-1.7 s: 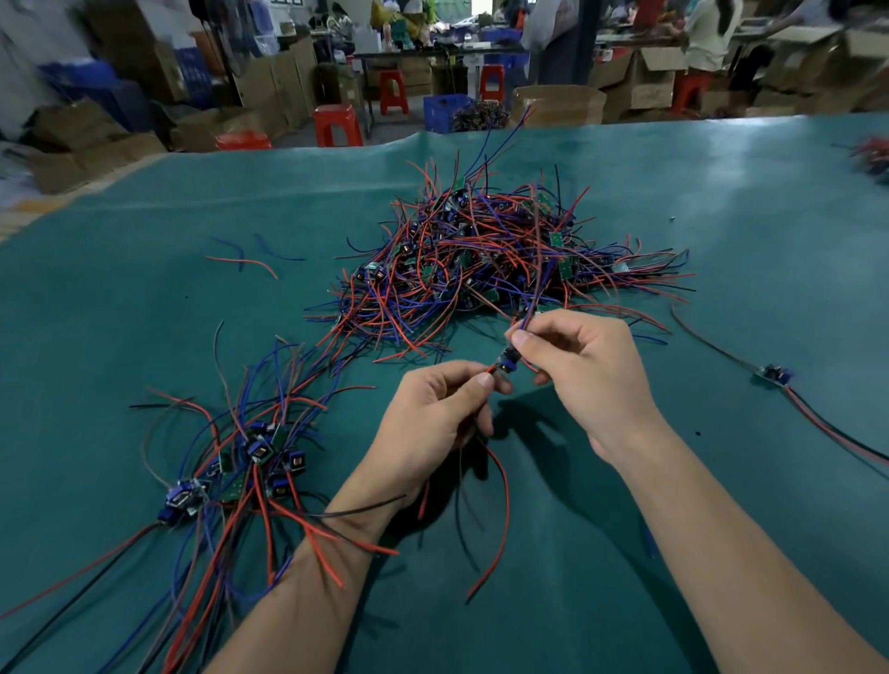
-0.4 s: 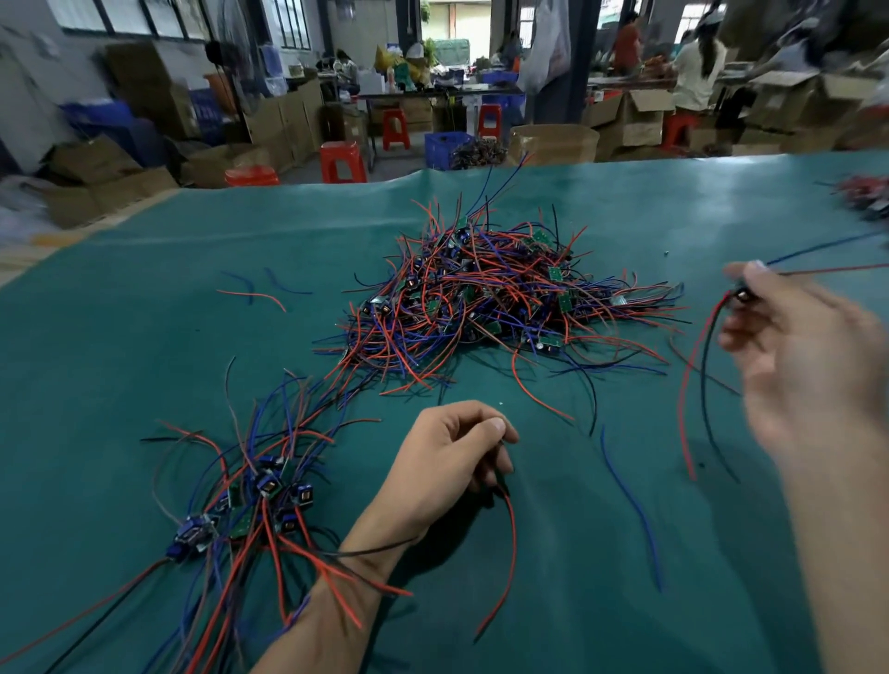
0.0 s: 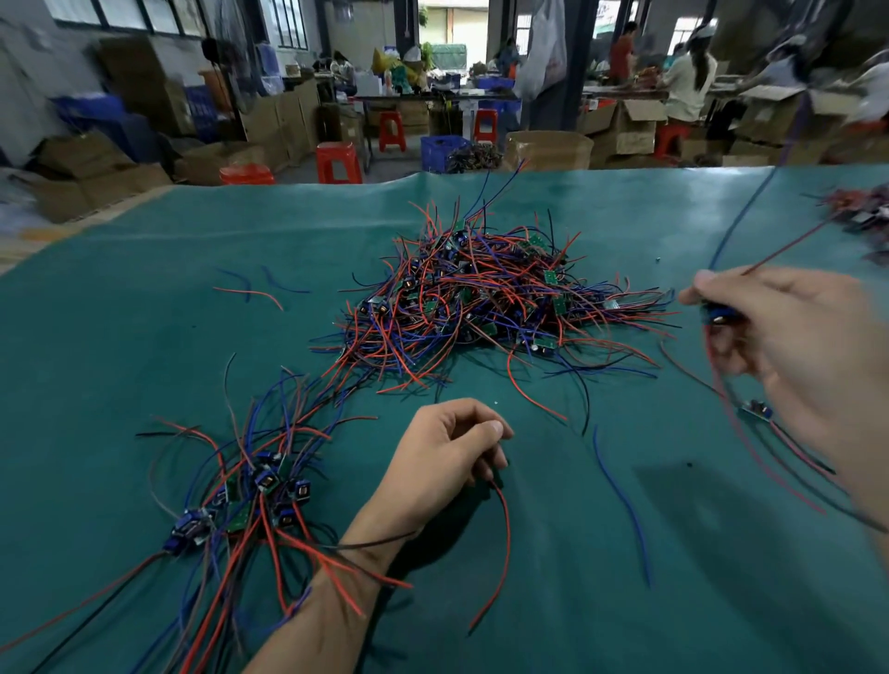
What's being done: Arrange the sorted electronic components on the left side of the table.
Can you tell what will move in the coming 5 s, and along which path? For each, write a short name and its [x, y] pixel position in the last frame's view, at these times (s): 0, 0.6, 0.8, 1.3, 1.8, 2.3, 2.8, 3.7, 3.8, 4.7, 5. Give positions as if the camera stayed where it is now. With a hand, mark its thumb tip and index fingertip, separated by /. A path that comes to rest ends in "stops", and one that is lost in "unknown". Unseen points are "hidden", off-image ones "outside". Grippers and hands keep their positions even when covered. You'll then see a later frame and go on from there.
small circuit module with wires: [721, 313] [238, 501] stops
small circuit module with wires: hidden hidden hidden [543, 368] [469, 415] [469, 417] [494, 399] [493, 385] [507, 374] [225, 474] [225, 474]
left hand: [493, 428]/[508, 439] [484, 429]/[495, 449] [488, 429]/[504, 437] [482, 424]/[497, 431] [460, 393]/[485, 407] [455, 382]/[478, 392] [484, 409]/[496, 407] [472, 395]/[483, 415] [484, 403]/[497, 427] [493, 436]/[504, 446] [487, 433]/[504, 433]
right hand: [693, 274]/[683, 303] [430, 371]/[424, 369] [503, 360]/[525, 363] [541, 379]/[564, 387] [486, 412]/[499, 421] [480, 388]/[483, 407] [501, 376]/[504, 389] [476, 392]/[485, 409] [490, 382]/[493, 392] [454, 368]/[446, 371] [549, 358]/[550, 328]

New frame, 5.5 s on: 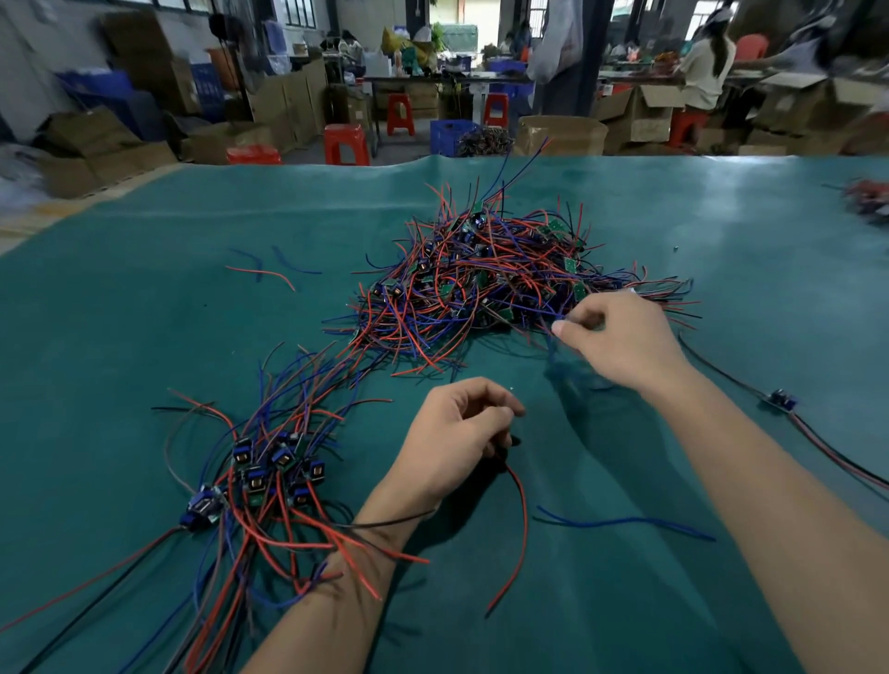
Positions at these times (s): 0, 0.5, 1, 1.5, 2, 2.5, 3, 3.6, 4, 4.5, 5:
small circuit module with wires: [564, 328] [511, 382] [523, 391] [534, 397] [518, 371] [553, 185] hidden hidden hidden hidden hidden
small circuit module with wires: hidden hidden hidden hidden hidden hidden hidden hidden [441, 289] [473, 359] [521, 386]
left hand: [505, 415]/[521, 414] [502, 393]/[515, 402] [512, 394]/[529, 414] [518, 399]/[532, 421] [503, 393]/[518, 411] [516, 412]/[537, 429] [508, 415]/[528, 421] [508, 417]/[525, 422] [486, 393]/[494, 380] [471, 372]/[491, 391] [515, 397]/[513, 424]
right hand: [554, 324]/[572, 339] [510, 382]/[507, 379] [524, 364]/[527, 365] [676, 310]/[675, 313] [506, 383]/[502, 376] [526, 205]/[524, 199] [443, 314]/[459, 298] [482, 302]/[491, 306] [563, 311]/[569, 315] [536, 503]/[534, 486] [532, 380]/[505, 384]

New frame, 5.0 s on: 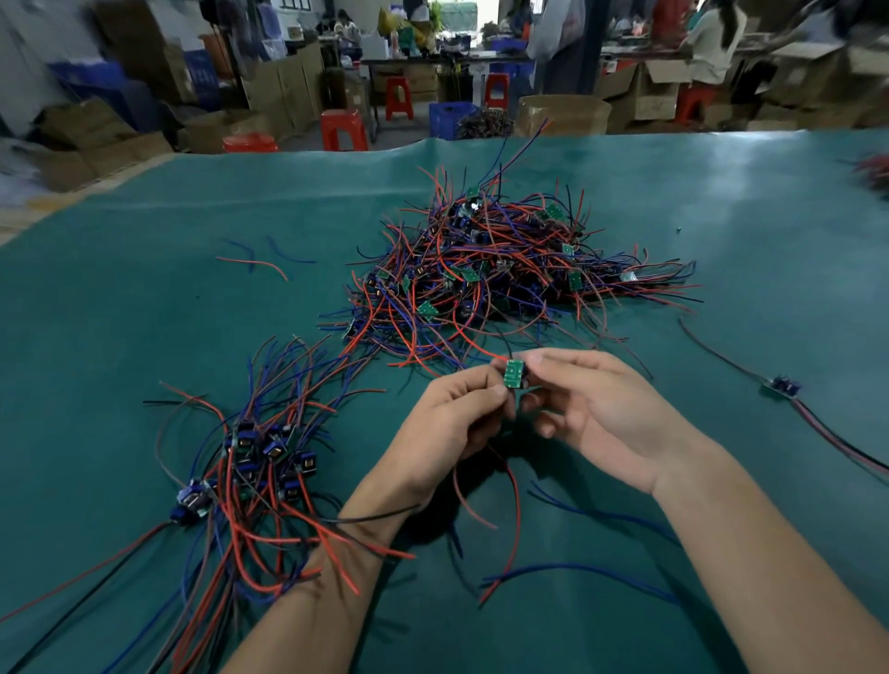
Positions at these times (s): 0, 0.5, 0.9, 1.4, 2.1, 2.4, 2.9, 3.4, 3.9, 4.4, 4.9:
small circuit module with wires: [514, 374] [523, 377] [528, 377] [500, 351] [592, 225] [262, 432] hidden hidden hidden hidden hidden
small circuit module with wires: hidden hidden hidden hidden hidden hidden [469, 271] [620, 235] [505, 356] [508, 384] [518, 395]
left hand: [508, 385]/[505, 412] [512, 391]/[516, 398] [512, 390]/[521, 408] [487, 373]/[499, 383] [520, 403]/[530, 411] [505, 411]/[518, 414] [507, 403]/[518, 394] [504, 403]/[515, 394] [483, 358]/[507, 364] [496, 389]/[509, 381] [501, 395]/[520, 393]
right hand: [525, 367]/[499, 372] [530, 360]/[521, 359] [575, 340]/[578, 343] [601, 331]/[601, 342] [585, 178]/[593, 183] [292, 360]/[355, 356] [465, 283]/[464, 260] [605, 238]/[600, 235] [507, 359]/[510, 352] [502, 381]/[503, 366] [523, 391]/[521, 383]

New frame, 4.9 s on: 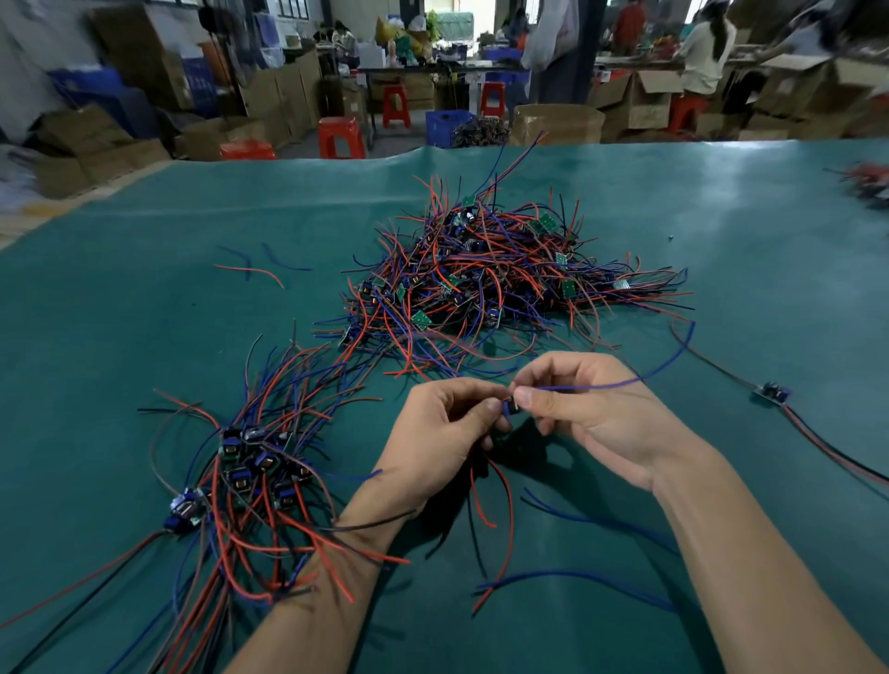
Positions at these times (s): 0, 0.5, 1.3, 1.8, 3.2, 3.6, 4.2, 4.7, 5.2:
small circuit module with wires: [511, 403] [524, 392] [514, 395] [552, 341] [255, 416] stops
small circuit module with wires: hidden hidden hidden hidden [620, 295] [510, 371] [528, 395] [512, 373] [537, 214]
left hand: [494, 403]/[512, 401] [508, 405]/[516, 418] [496, 397]/[503, 416] [506, 402]/[518, 413] [494, 411]/[511, 407] [502, 381]/[513, 408] [510, 409]/[521, 428] [503, 396]/[507, 418] [504, 419]/[515, 438]
right hand: [515, 400]/[513, 391] [528, 377]/[528, 363] [733, 323]/[714, 325] [533, 341]/[532, 347] [620, 284]/[617, 278] [518, 369]/[507, 358] [643, 314]/[648, 321] [495, 379]/[498, 377] [523, 174]/[521, 203]

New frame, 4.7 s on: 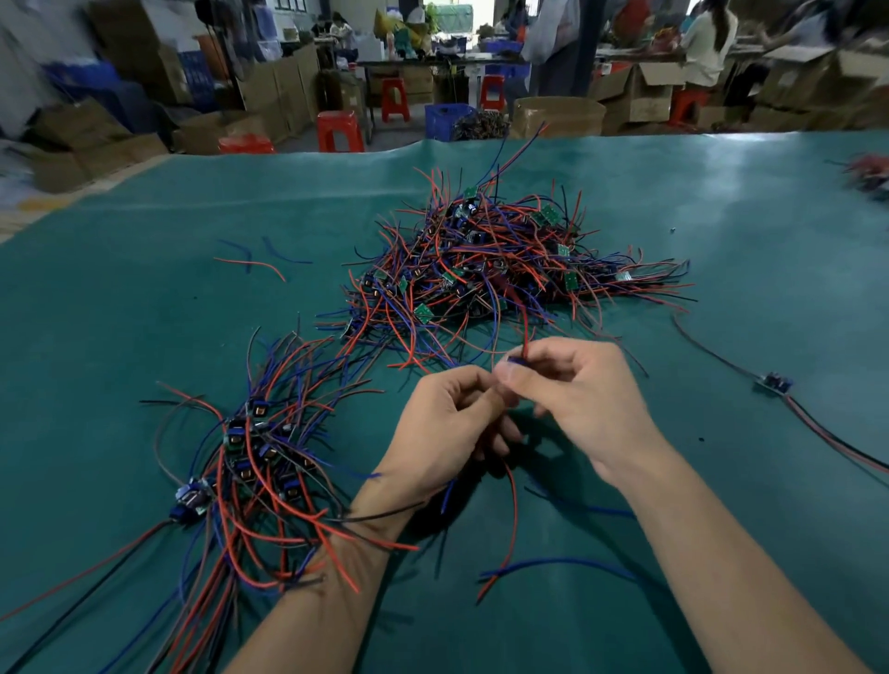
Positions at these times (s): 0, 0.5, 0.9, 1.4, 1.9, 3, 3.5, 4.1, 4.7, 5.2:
small circuit module with wires: [515, 364] [542, 200] [317, 400] [317, 400] [317, 400] [317, 400] [317, 400] [317, 400] [317, 400] hidden
small circuit module with wires: hidden hidden hidden [443, 310] [578, 335] [501, 357] [513, 372] [492, 357] [661, 275] [242, 433]
left hand: [506, 387]/[510, 408] [507, 410]/[518, 428] [500, 414]/[509, 428] [506, 405]/[517, 419] [489, 399]/[494, 387] [498, 378]/[506, 371] [505, 385]/[519, 401] [486, 373]/[500, 381] [529, 413]/[533, 422] [526, 424]/[533, 432]
right hand: [498, 370]/[501, 368] [528, 160]/[526, 189] [420, 320]/[413, 307] [428, 322]/[447, 304] [558, 358]/[569, 336] [490, 368]/[519, 351] [521, 354]/[526, 359] [571, 338]/[565, 365] [638, 268]/[647, 275] [325, 302]/[359, 321]

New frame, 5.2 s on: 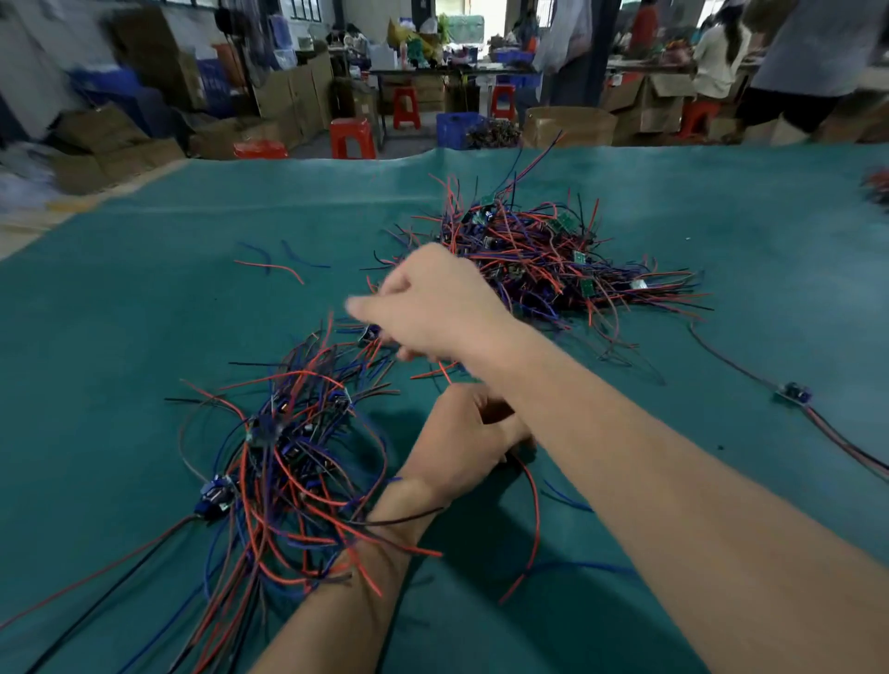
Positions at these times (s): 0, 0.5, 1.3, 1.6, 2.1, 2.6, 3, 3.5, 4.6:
small circuit module with wires: hidden [490, 313] [521, 382] [519, 391] [534, 390] [546, 391] [531, 370] [576, 179] [303, 399]
small circuit module with wires: hidden hidden hidden hidden hidden hidden [507, 374] [507, 374] [580, 346]
left hand: [546, 429]/[554, 437] [525, 407]/[532, 419] [517, 387]/[535, 399] [516, 410]/[535, 417] [530, 407]/[530, 404] [529, 405]/[533, 410] [528, 389]/[526, 409] [533, 410]/[536, 423] [508, 363]/[527, 376]
right hand: [351, 305]/[382, 324] [487, 314]/[495, 323] [538, 386]/[545, 384] [521, 385]/[515, 379] [546, 368]/[551, 363] [705, 321]/[707, 327] [525, 378]/[527, 374] [556, 143]/[557, 160] [588, 353]/[574, 332]

